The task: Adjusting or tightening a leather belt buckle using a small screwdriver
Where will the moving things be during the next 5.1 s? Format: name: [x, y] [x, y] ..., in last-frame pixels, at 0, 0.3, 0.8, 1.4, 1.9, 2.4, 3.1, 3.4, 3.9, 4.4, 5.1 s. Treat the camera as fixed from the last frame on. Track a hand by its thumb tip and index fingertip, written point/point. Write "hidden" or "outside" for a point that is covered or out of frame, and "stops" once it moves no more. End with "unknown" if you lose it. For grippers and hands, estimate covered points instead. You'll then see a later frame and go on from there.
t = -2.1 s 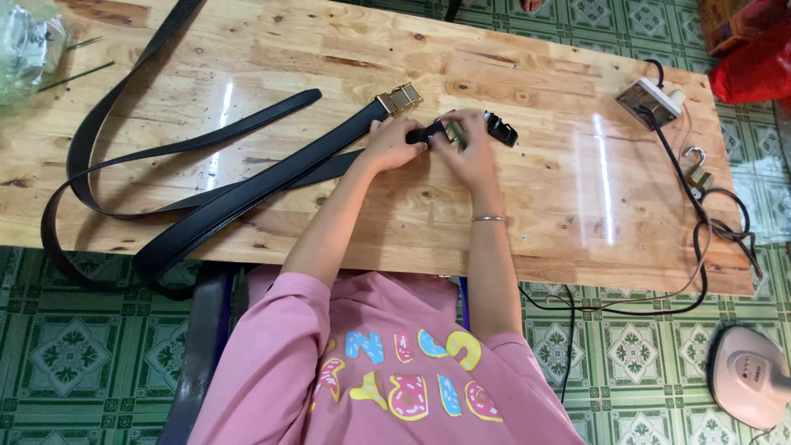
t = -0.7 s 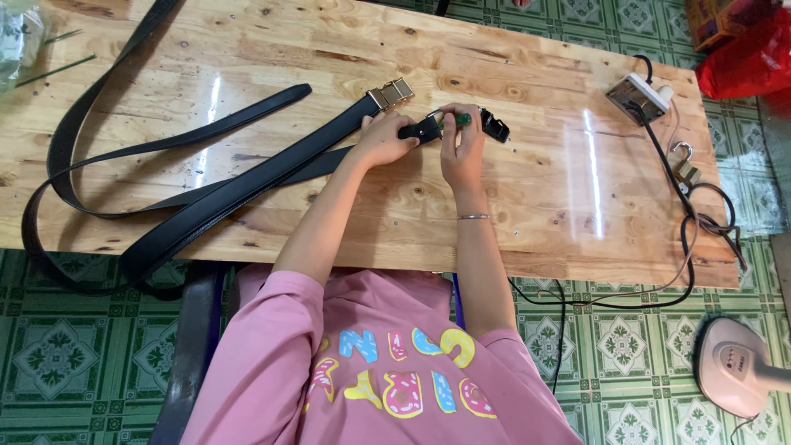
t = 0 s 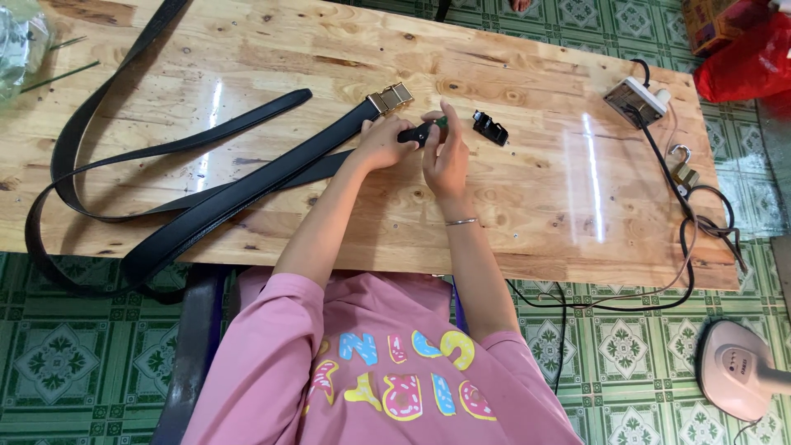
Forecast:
small green screwdriver: [440, 124] [436, 122] [465, 114] [452, 118] [449, 123] [441, 122] [450, 119] stops
right hand: [438, 128]/[445, 102] [437, 126]/[440, 100] [462, 118]/[479, 97] [450, 122]/[461, 101] [443, 120]/[454, 95] [448, 122]/[451, 94] [446, 120]/[454, 99] [446, 118]/[449, 102] [448, 120]/[453, 103] [449, 119]/[451, 103] [450, 122]/[457, 98]

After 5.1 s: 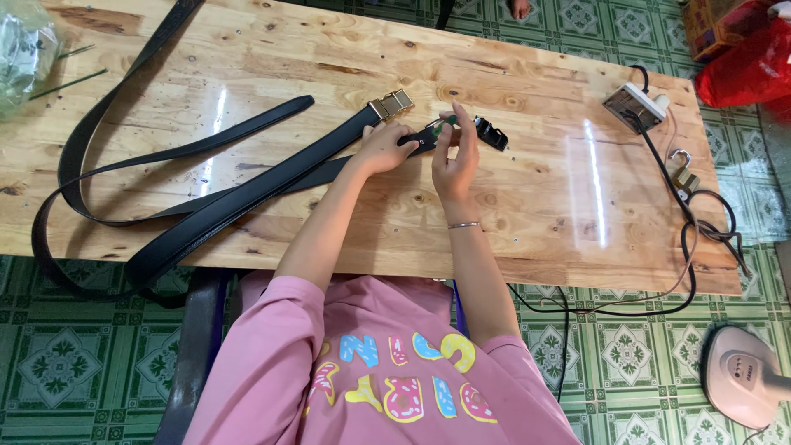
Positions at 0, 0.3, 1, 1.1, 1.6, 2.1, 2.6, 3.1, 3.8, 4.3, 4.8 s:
right hand: [449, 125]/[457, 102] [451, 126]/[454, 99] [446, 124]/[453, 103] [444, 125]/[452, 109] [445, 125]/[449, 107] [441, 124]/[442, 109] [467, 125]/[473, 106] [459, 124]/[462, 105] [433, 121]/[436, 107] [444, 130]/[442, 106] [447, 127]/[452, 105]

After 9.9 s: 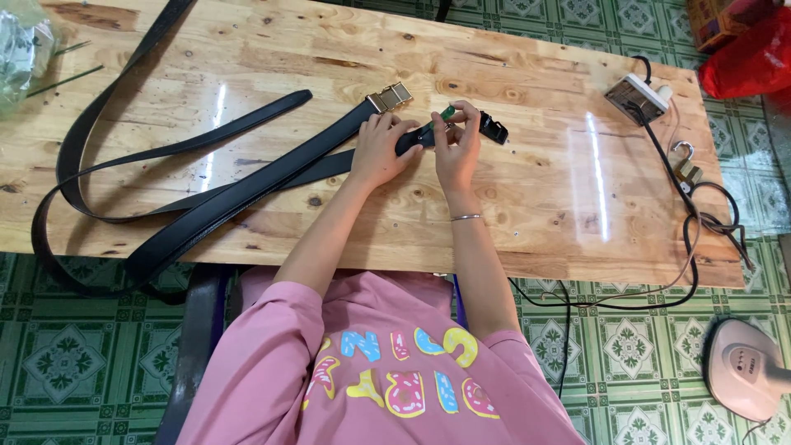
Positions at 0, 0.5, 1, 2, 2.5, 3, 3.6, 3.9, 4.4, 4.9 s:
small green screwdriver: [445, 115] [443, 116] [444, 115] [443, 121] [448, 120] [446, 120] [444, 116] [482, 114] [479, 130] [474, 132]
black clamp buckle: [493, 129] [493, 129] [493, 129] [493, 129] [493, 129] [493, 129] [493, 129] [493, 129] [484, 119] [471, 123]
left hand: [421, 148]/[417, 127] [416, 141]/[411, 137] [415, 142]/[413, 139] [411, 142]/[414, 138] [420, 151]/[415, 132] [422, 147]/[416, 131] [423, 148]/[418, 131] [422, 146]/[417, 130] [401, 134]/[404, 114] [220, 151]/[214, 127]
right hand: [439, 114]/[455, 103] [435, 119]/[451, 103] [437, 117]/[446, 100] [435, 118]/[434, 109] [444, 117]/[448, 102] [437, 118]/[441, 104] [439, 120]/[449, 91] [474, 110]/[477, 100] [474, 130]/[488, 105] [467, 135]/[480, 113]

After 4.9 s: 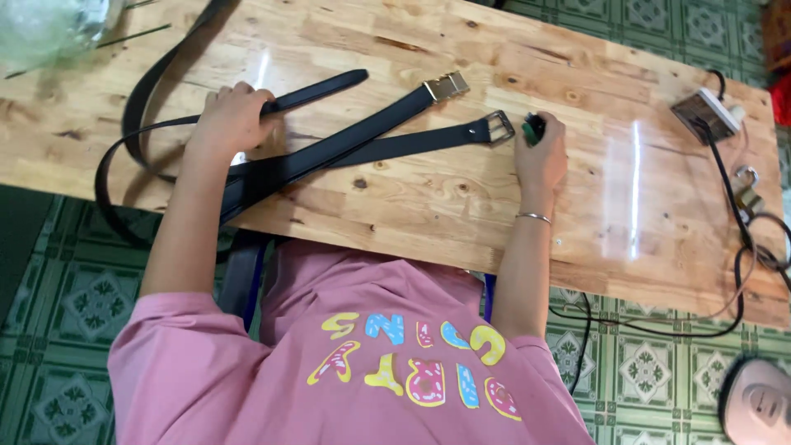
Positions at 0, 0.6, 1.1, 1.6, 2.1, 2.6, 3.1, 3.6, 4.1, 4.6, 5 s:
small green screwdriver: [529, 132] [528, 132] [527, 133] [528, 129] [491, 127] [482, 131] [478, 133] [474, 143] [477, 143] [479, 143] [483, 139]
black clamp buckle: [535, 124] [530, 123] [534, 125] [536, 119] [477, 119] [469, 123] [465, 129] [461, 143] [463, 145] [463, 146] [469, 142]
black belt with gold buckle: [303, 159] [299, 163] [299, 145] [284, 137] stops
textured black belt strap without buckle: [109, 213] [109, 213] [109, 213] [113, 214] [120, 208] [124, 204] stops
left hand: [274, 123]/[271, 98] [292, 187]/[277, 156] [303, 160]/[289, 140] [375, 145]/[374, 123] [431, 126]/[420, 111] [434, 135]/[438, 116] [433, 138]/[439, 120] [431, 159]/[435, 143] [432, 158]/[434, 142] [432, 159]/[436, 145] [431, 152]/[442, 143]
right hand: [521, 135]/[538, 113] [521, 137]/[534, 114] [520, 137]/[535, 113] [526, 137]/[538, 110] [460, 131]/[471, 107] [454, 135]/[462, 110] [453, 142]/[458, 117] [456, 160]/[452, 135] [452, 164]/[451, 137] [450, 166]/[452, 138] [453, 160]/[454, 133]

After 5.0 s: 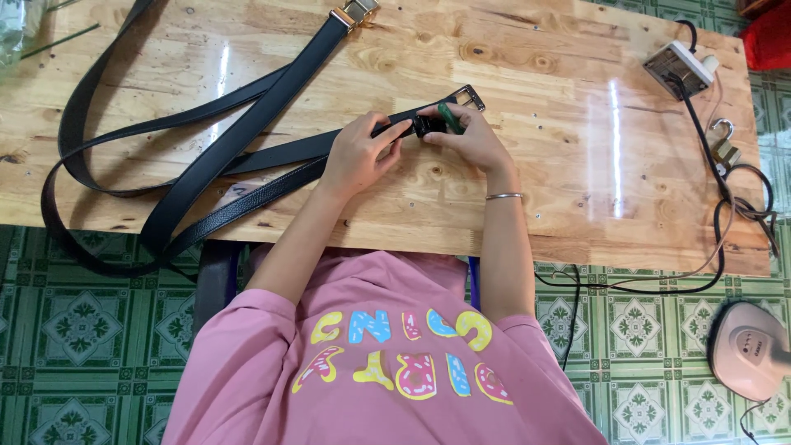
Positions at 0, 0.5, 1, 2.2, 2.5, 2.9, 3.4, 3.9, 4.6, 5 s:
small green screwdriver: [449, 117] [449, 119] [449, 117] [445, 125] [449, 127] [448, 124] [443, 123] [437, 124] stops
textured black belt strap without buckle: [57, 232] [55, 235] [59, 230] [56, 250] [57, 242] [55, 242] [56, 238] [57, 235] [78, 213] [77, 215]
left hand: [396, 137]/[405, 126] [400, 137]/[409, 127] [403, 139]/[410, 130] [412, 151]/[415, 137] [410, 153]/[413, 141] [406, 148]/[406, 129] [403, 147]/[404, 131] [405, 148]/[404, 123] [406, 150]/[402, 124] [409, 145]/[404, 134]
right hand: [420, 143]/[418, 114] [423, 144]/[424, 114] [421, 142]/[424, 111] [422, 158]/[420, 128] [424, 163]/[421, 132] [422, 156]/[419, 125] [418, 155]/[417, 126] [410, 157]/[410, 128] [414, 148]/[408, 127] [412, 145]/[408, 123]

